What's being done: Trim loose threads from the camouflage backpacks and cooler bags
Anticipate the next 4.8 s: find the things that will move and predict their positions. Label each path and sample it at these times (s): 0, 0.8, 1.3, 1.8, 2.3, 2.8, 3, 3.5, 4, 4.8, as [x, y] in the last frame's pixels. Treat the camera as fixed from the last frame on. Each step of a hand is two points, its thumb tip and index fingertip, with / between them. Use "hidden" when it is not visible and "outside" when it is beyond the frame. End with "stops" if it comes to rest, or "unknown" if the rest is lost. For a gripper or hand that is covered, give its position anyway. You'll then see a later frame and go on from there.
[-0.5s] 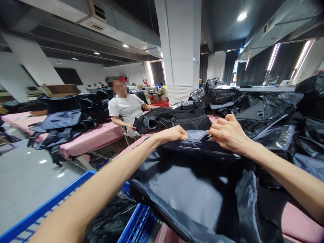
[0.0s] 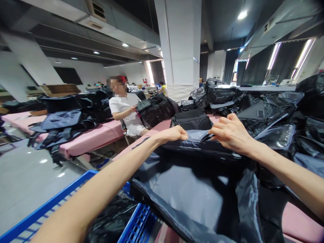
black cooler bag with gray lining: [197, 189] [196, 185] [201, 183] [206, 198] [207, 212] [208, 211] [206, 208] [188, 217] [196, 220] [193, 202]
small black thread snips: [208, 137] [210, 130] [211, 128] [209, 136] [210, 150] [211, 147] [210, 149] [213, 147] [213, 172] [220, 185]
right hand: [210, 136]/[212, 136] [207, 134]/[210, 135] [206, 130]/[207, 127] [205, 140]/[208, 138] [206, 153]/[207, 151] [208, 150]/[208, 148] [207, 152]/[206, 149] [208, 152]/[209, 147] [218, 160]/[204, 159] [221, 171]/[212, 170]

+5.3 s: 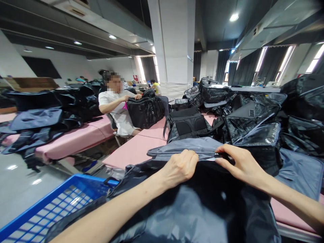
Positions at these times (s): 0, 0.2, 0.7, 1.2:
small black thread snips: [223, 157] [216, 158] [209, 158] [198, 160]
left hand: [194, 159]/[195, 161] [193, 160]/[195, 161] [184, 158]/[188, 161] [180, 155]/[183, 161]
right hand: [217, 160]/[216, 153] [215, 158]/[216, 157] [207, 159]/[209, 158] [197, 160]/[200, 161]

